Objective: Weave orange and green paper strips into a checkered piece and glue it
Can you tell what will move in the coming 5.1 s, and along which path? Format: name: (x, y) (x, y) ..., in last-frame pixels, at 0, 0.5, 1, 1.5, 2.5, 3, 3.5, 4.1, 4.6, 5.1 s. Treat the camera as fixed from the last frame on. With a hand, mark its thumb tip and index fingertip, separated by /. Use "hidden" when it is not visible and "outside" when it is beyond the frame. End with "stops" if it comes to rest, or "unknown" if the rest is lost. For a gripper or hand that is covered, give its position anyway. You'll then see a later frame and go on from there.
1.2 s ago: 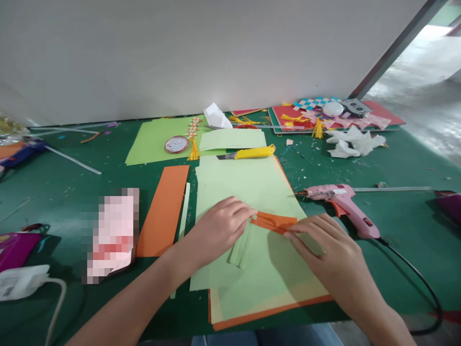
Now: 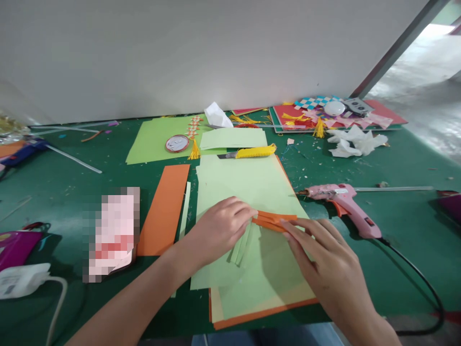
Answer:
pink hot glue gun: (344, 200) (344, 200) (344, 200) (344, 200) (344, 200) (344, 200) (344, 200) (343, 198) (325, 198) (301, 197)
left hand: (248, 222)/(258, 217) (261, 230)/(251, 226) (256, 217)/(256, 220) (255, 221)/(256, 221) (258, 215)/(256, 211) (261, 211)/(256, 211) (254, 207)/(251, 215) (249, 206)/(252, 206) (248, 205)/(253, 202) (247, 206)/(253, 202)
right hand: (291, 237)/(284, 227) (269, 233)/(262, 240) (271, 240)/(263, 236) (296, 229)/(296, 213) (269, 237)/(253, 225) (265, 243)/(245, 230) (275, 242)/(259, 232) (335, 212)/(351, 205) (322, 212)/(336, 201) (305, 212)/(312, 201)

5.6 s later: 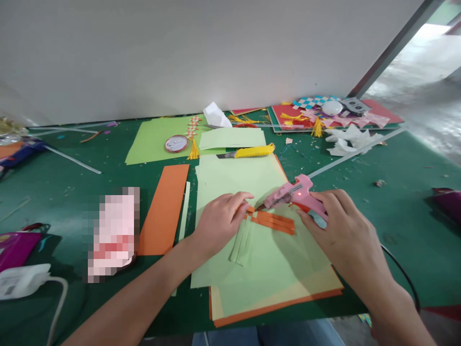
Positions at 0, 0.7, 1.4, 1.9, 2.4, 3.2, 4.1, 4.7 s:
orange and green woven paper strips: (256, 221) (256, 221) (259, 220) (263, 220) (265, 221) (257, 212) (250, 197) (240, 192)
pink hot glue gun: (300, 195) (302, 195) (334, 188) (347, 192) (348, 195) hidden (339, 181) (339, 181)
left hand: (246, 205)/(252, 201) (249, 212)/(256, 195) (249, 206)/(255, 196) (253, 208)/(259, 197) (265, 206)/(259, 192) (251, 213)/(254, 195) (242, 205)/(242, 191) (234, 191)/(231, 197)
right hand: (303, 210)/(311, 200) (305, 211)/(314, 199) (325, 205)/(346, 194) (337, 205)/(356, 196) (338, 206)/(357, 196) unknown

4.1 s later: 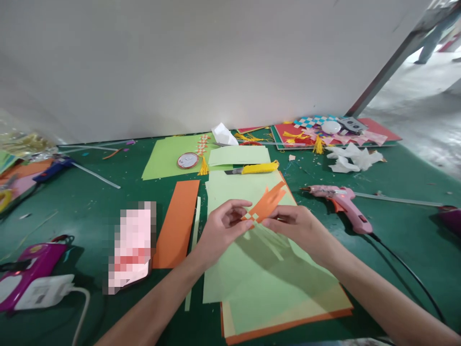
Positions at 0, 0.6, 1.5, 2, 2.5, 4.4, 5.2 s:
orange and green woven paper strips: (259, 214) (250, 208) (256, 221) (253, 219) (251, 220) stops
yellow utility knife: (255, 168) (255, 168) (255, 168) (255, 168) (255, 168) (255, 168) (244, 172)
left hand: (253, 221)/(252, 208) (245, 208)/(242, 213) (255, 221)/(251, 229) (252, 215)/(247, 233) (254, 219)/(250, 218) (251, 219)/(247, 217) (250, 219)/(248, 216)
right hand: (261, 221)/(263, 231) (286, 199)/(288, 209) (261, 227)/(265, 233) (261, 230)/(271, 236) (351, 230)/(362, 226) (266, 154)/(264, 158) (257, 176)/(254, 171)

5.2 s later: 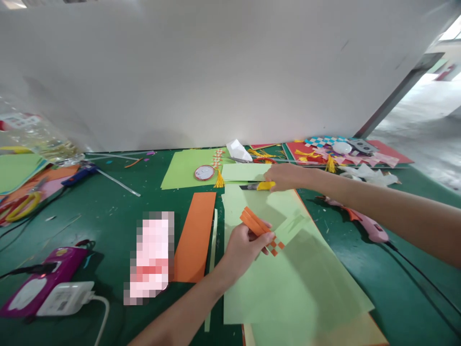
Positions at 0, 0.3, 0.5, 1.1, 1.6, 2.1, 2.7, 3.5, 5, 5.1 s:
orange and green woven paper strips: (273, 235) (273, 236) (271, 234) (272, 235) (273, 235) (278, 248) (286, 259) (269, 225) (267, 218) (267, 219)
yellow utility knife: (264, 185) (259, 177) (256, 170) stops
red and yellow scissors: hidden hidden hidden (261, 156) (261, 144) (297, 174) (276, 222) (286, 234) (370, 208) (375, 212)
small pale green paper sheet: (248, 172) (248, 172) (248, 172) (248, 172) (248, 172) (248, 172) (249, 175) (257, 174) stops
left hand: (276, 233)/(271, 230) (276, 235)/(272, 231) (274, 233)/(270, 230) (276, 234)/(271, 231) (277, 235)/(271, 232) (286, 258)/(278, 241) (297, 272)/(290, 257) (275, 231)/(266, 221) (266, 223)/(258, 213) (267, 223)/(259, 213)

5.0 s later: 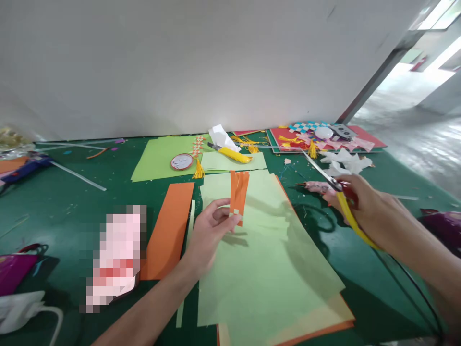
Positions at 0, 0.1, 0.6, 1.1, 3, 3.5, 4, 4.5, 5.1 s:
red and yellow scissors: (341, 192) (346, 196) (344, 195) hidden (289, 230) (282, 234) (280, 232) (277, 236) (276, 237)
left hand: (239, 214)/(233, 204) (240, 214)/(234, 204) (245, 220)/(239, 214) (235, 216)/(232, 213) (232, 212)/(226, 209) (239, 214)/(227, 210) (237, 213)/(236, 227) stops
right hand: (328, 199)/(333, 187) (340, 204)/(345, 192) (339, 199)/(344, 188) unknown

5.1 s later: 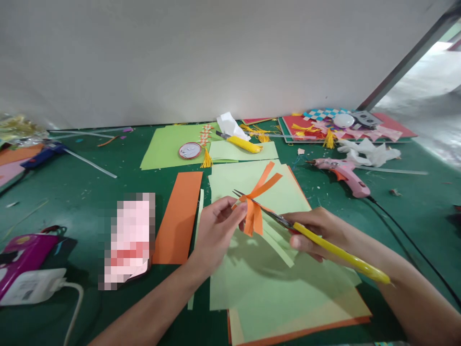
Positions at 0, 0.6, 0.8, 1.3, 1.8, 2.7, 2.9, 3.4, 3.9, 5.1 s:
orange and green woven paper strips: (255, 207) (255, 207) (253, 208) (253, 209) (255, 210) (262, 203) (260, 209) (268, 220) (249, 204) (250, 206)
red and yellow scissors: (295, 227) (295, 227) (294, 227) (293, 228) (298, 213) (316, 196) (311, 202) (324, 190) hidden (309, 221)
left hand: (246, 210)/(246, 219) (247, 212)/(246, 221) (246, 211)/(244, 219) (246, 210)/(248, 217) (249, 203)/(244, 221) (247, 196)/(258, 212) (254, 204)/(268, 210) (269, 221)/(264, 219) (239, 196)/(239, 198) (239, 198)/(235, 200)
right hand: (286, 243)/(295, 246) (287, 245)/(298, 249) (282, 243)/(299, 248) (280, 243)/(284, 244) (285, 223)/(278, 220) (290, 210)/(288, 190) (290, 211)/(286, 192) (305, 196)/(302, 178) unknown

